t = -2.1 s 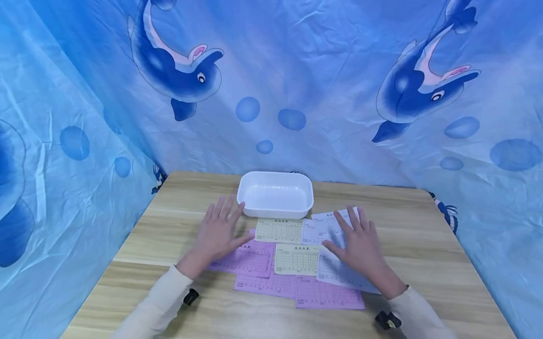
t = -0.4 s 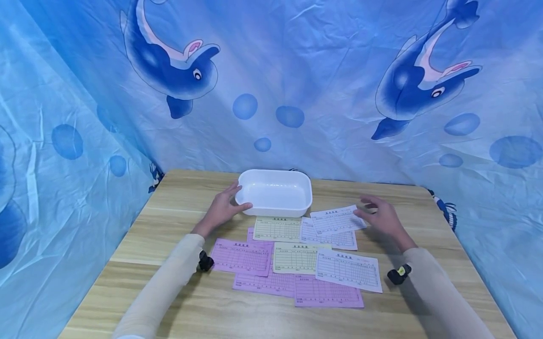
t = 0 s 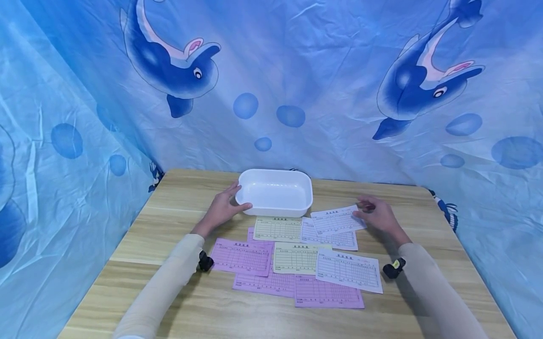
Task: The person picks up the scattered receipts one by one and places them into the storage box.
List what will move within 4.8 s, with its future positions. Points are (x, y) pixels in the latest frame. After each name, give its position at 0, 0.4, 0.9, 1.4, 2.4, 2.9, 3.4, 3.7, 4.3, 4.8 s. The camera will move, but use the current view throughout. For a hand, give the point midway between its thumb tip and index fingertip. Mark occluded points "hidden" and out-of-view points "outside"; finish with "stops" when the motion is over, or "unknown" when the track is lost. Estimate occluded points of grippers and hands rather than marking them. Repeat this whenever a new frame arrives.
white paper receipt: (338, 220) (337, 219) (338, 220) (340, 219) (343, 213) (348, 205) (351, 190) (345, 182) (325, 172) (305, 171)
right hand: (353, 207) (352, 209) (352, 210) (353, 212) (360, 207) (368, 199) (373, 185) (366, 178) (345, 169) (323, 167)

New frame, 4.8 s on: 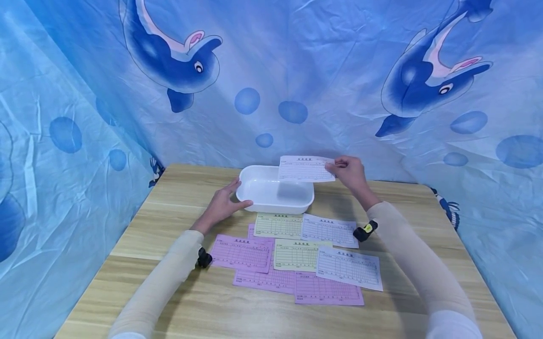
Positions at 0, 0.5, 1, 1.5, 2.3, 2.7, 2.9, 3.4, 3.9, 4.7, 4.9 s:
white paper receipt: (307, 169) (288, 173) (277, 179) (268, 183) (266, 192) stops
right hand: (325, 164) (305, 170) (292, 174) (282, 178) (277, 185) (281, 180) (284, 175) (306, 172) (335, 187) (350, 217) (351, 219)

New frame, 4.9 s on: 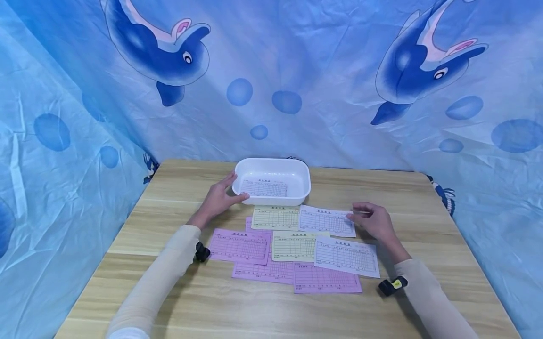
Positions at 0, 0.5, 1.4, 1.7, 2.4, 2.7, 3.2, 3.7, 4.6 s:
white paper receipt: (327, 221) (327, 221) (329, 219) (333, 217) (335, 215) (334, 212) (328, 201) (313, 186) (283, 167)
right hand: (348, 212) (347, 215) (349, 217) (352, 216) (356, 209) (355, 207) (350, 195) (335, 181) (303, 161)

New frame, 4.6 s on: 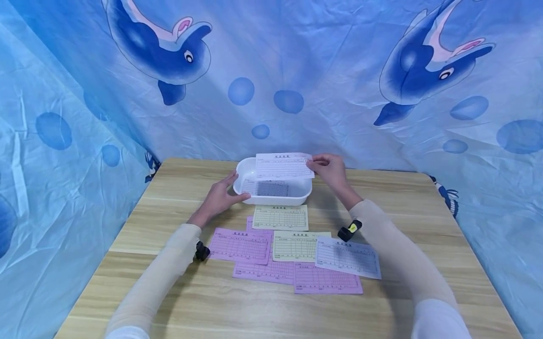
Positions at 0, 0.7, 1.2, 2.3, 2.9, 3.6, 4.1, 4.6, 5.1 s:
white paper receipt: (284, 167) (273, 168) (266, 173) (263, 183) (266, 187) stops
right hand: (304, 161) (291, 164) (283, 168) (277, 175) (290, 170) (329, 186) (348, 206) (369, 226) (374, 240)

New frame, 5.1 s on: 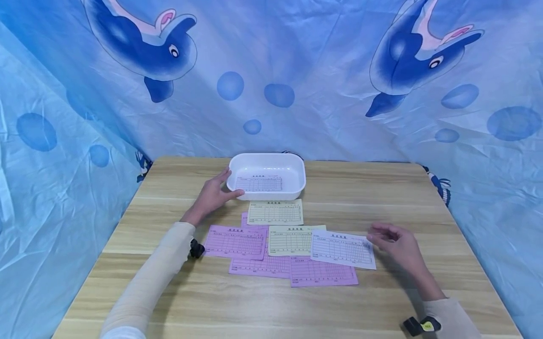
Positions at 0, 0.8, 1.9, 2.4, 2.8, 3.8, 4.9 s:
white paper receipt: (343, 250) (343, 249) (342, 245) (341, 236) (337, 225) (310, 190) (276, 164)
right hand: (367, 232) (364, 242) (365, 241) (366, 229) (362, 219) (335, 185) (296, 158)

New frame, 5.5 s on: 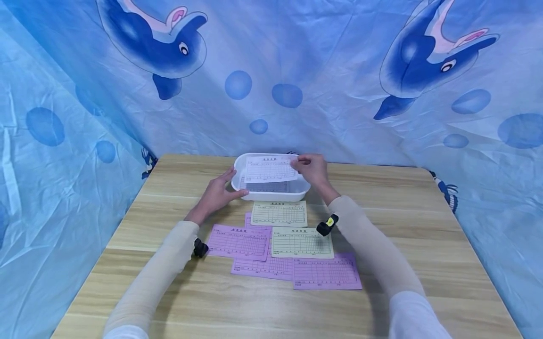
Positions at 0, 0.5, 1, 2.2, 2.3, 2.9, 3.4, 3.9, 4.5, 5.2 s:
white paper receipt: (271, 169) (263, 173) (261, 178) (265, 182) stops
right hand: (288, 160) (279, 165) (274, 168) (290, 164) (291, 166) (309, 190) (322, 211) (324, 225) (324, 231) (324, 232)

